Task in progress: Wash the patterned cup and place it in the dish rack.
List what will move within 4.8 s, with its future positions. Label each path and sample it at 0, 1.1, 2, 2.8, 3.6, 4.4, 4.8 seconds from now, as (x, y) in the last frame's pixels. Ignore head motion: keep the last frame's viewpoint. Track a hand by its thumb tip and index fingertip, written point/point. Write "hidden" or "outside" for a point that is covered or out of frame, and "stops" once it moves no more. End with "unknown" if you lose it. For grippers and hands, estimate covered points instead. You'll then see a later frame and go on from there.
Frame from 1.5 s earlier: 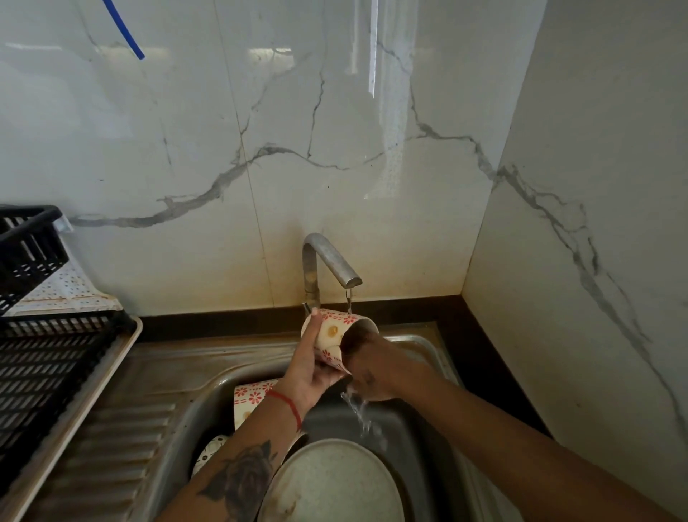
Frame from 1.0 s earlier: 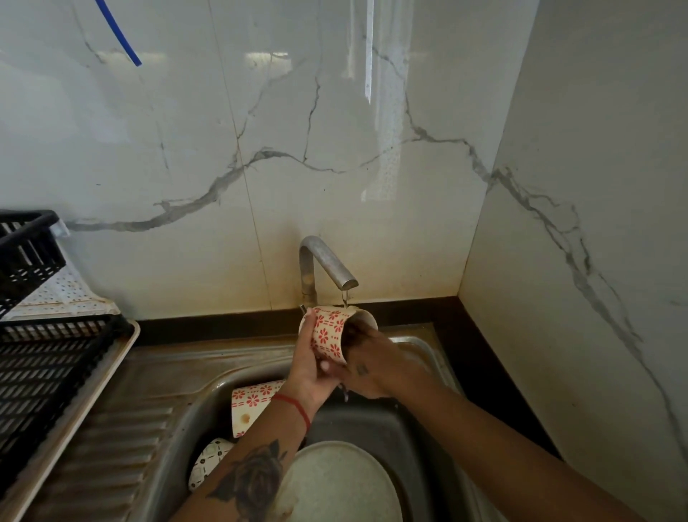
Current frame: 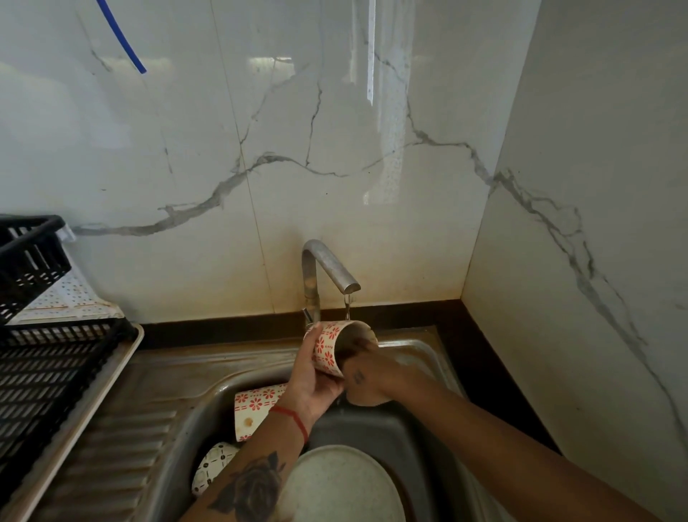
cream cup with red flowers: (340, 346) (339, 335) (345, 334) (344, 361) (348, 338) (334, 320) (346, 332)
left hand: (328, 327)/(344, 337) (322, 316)/(347, 325) (334, 309)/(356, 321) (336, 324)/(366, 340) (342, 327)/(357, 326) (329, 334)/(338, 319) (330, 332)/(340, 325)
right hand: (340, 384)/(329, 352) (330, 373)/(324, 352) (328, 373)/(322, 333) (346, 392)/(333, 321) (343, 363)/(344, 299) (320, 364)/(308, 302) (334, 363)/(316, 288)

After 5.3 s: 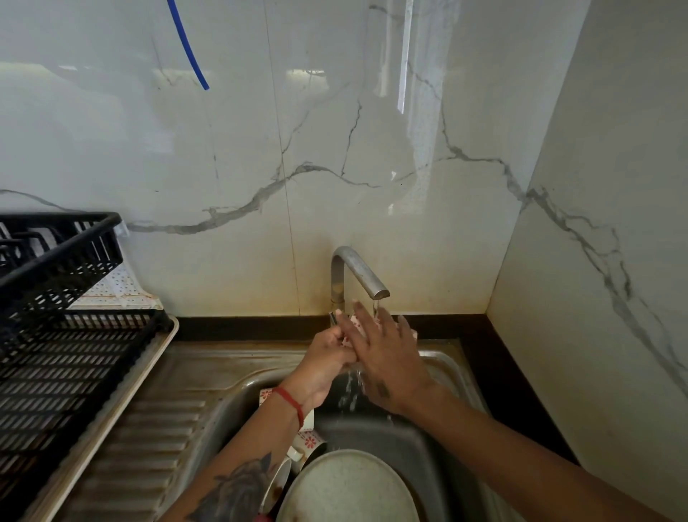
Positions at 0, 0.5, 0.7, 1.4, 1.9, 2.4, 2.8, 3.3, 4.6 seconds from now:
cream cup with red flowers: (365, 334) (362, 340) (354, 358) (350, 361) (369, 355) (370, 339) (370, 347) (371, 349) (382, 377)
left hand: (369, 351)/(373, 329) (369, 350)/(363, 324) (359, 355)/(366, 333) (363, 366)/(368, 335) (362, 351)/(355, 333) (347, 323)/(374, 335) (356, 327)/(385, 345) (378, 337)/(361, 332) (365, 359)/(400, 372)
right hand: (355, 374)/(338, 308) (349, 364)/(366, 299) (338, 384)/(340, 314) (343, 391)/(335, 314) (362, 337)/(366, 330) (348, 372)/(358, 319) (363, 374)/(373, 321) (352, 375)/(393, 335) (389, 371)/(398, 332)

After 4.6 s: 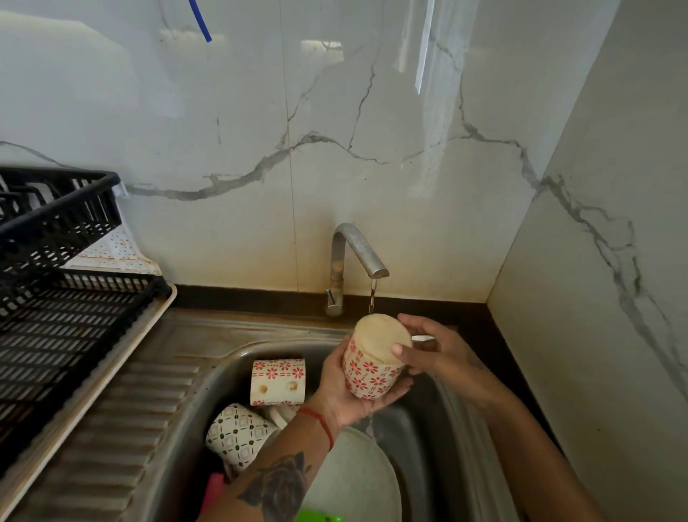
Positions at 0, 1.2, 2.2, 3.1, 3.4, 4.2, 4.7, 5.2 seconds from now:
cream cup with red flowers: (375, 356) (151, 354) (65, 302) (37, 304) (35, 305) (34, 296) stops
left hand: (360, 338)/(393, 354) (131, 353)/(159, 339) (99, 366)/(69, 331) (85, 382)/(58, 334) (95, 385)/(64, 340) (152, 398)/(133, 360) (237, 493)/(214, 451) (238, 486)/(221, 452)
right hand: (382, 350)/(395, 313) (166, 372)/(182, 309) (53, 309)/(79, 268) (45, 294)/(56, 289) (47, 293)/(46, 289) (168, 311)/(157, 302) (288, 399)/(312, 366) (284, 374)/(294, 363)

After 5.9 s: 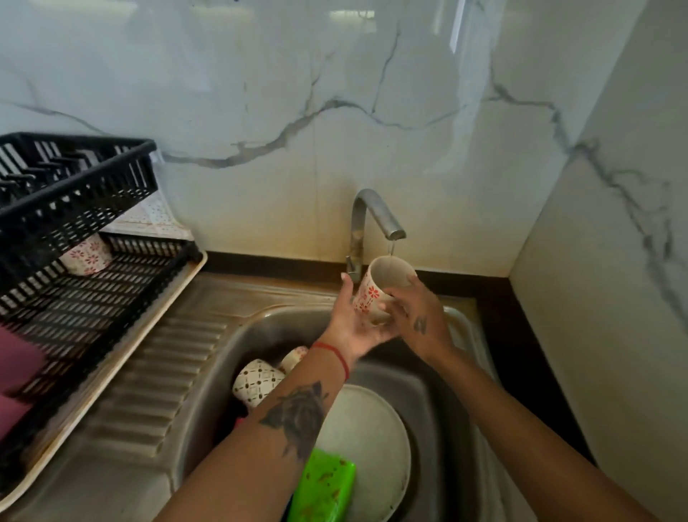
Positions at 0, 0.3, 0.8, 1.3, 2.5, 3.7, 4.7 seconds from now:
cream cup with red flowers: (384, 287) (379, 282) (369, 278) (381, 272) (364, 275) (365, 274) (359, 284)
left hand: (352, 270)/(390, 294) (366, 259)/(380, 268) (368, 257)/(370, 266) (349, 258)/(366, 268) (347, 259)/(363, 273) (339, 265)/(364, 278) (345, 267)/(369, 279)
right hand: (384, 299)/(381, 287) (392, 321)/(371, 301) (383, 307)/(367, 278) (361, 295)/(364, 275) (348, 306)/(351, 291) (345, 295)/(345, 281) (354, 316)/(347, 285)

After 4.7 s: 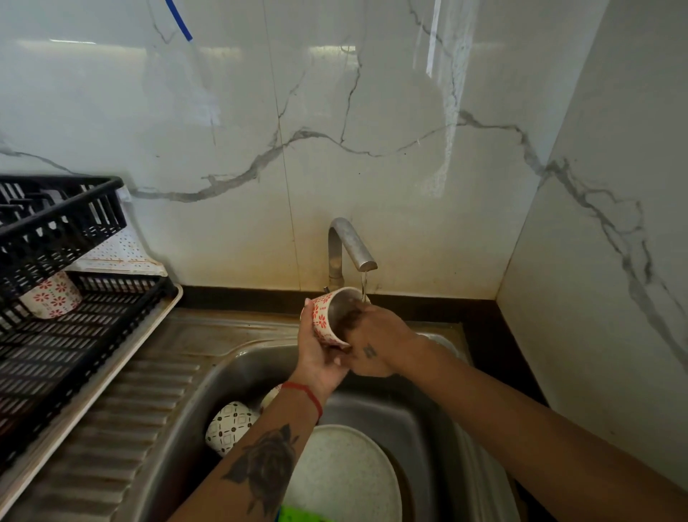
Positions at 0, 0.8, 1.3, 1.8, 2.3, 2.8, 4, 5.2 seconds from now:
cream cup with red flowers: (337, 316) (345, 316) (345, 328) (330, 337) (333, 370) (372, 367) (355, 319) (353, 330)
left hand: (320, 300)/(347, 310) (327, 291)/(345, 305) (329, 304)/(354, 317) (316, 308)/(342, 330) (347, 349)/(377, 363) (351, 336)/(355, 333) (337, 312)/(351, 300) (346, 327)/(348, 312)
right hand: (331, 352)/(324, 317) (324, 347)/(331, 322) (323, 363)/(321, 323) (350, 357)/(347, 330) (337, 409)/(316, 328) (352, 329)/(349, 346) (331, 329)/(322, 299) (341, 357)/(342, 281)

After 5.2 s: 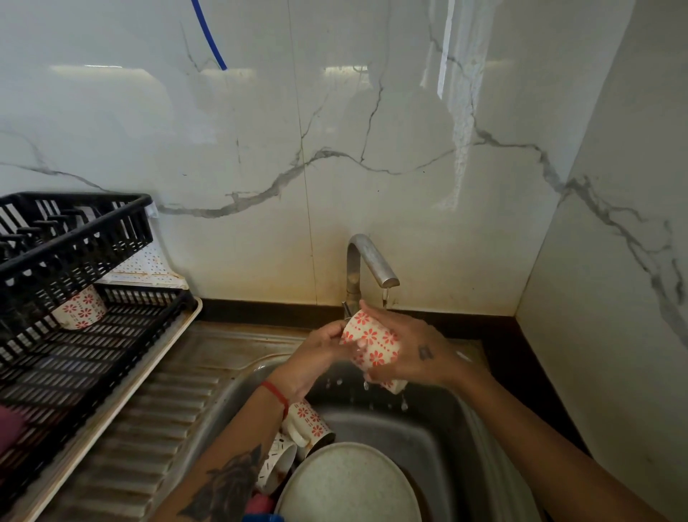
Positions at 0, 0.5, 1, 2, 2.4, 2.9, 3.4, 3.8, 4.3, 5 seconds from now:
cream cup with red flowers: (374, 347) (381, 342) (368, 357) (378, 347) (366, 349) (375, 343) (376, 358) (364, 363) (286, 378) (112, 309)
left hand: (368, 343)/(368, 328) (368, 344)/(372, 325) (375, 358)/(380, 339) (365, 343)/(375, 334) (363, 320)/(369, 335) (359, 322)/(382, 346) (356, 326)/(369, 347) (340, 342)/(363, 360) (231, 366)/(226, 370) (130, 364)/(106, 351)
right hand: (362, 373)/(362, 297) (368, 356)/(366, 294) (352, 392)/(348, 312) (370, 357)/(368, 310) (353, 332)/(373, 301) (383, 380)/(383, 329) (373, 384)/(402, 327) (342, 400)/(384, 322) (274, 399)/(298, 338) (94, 322)/(129, 277)

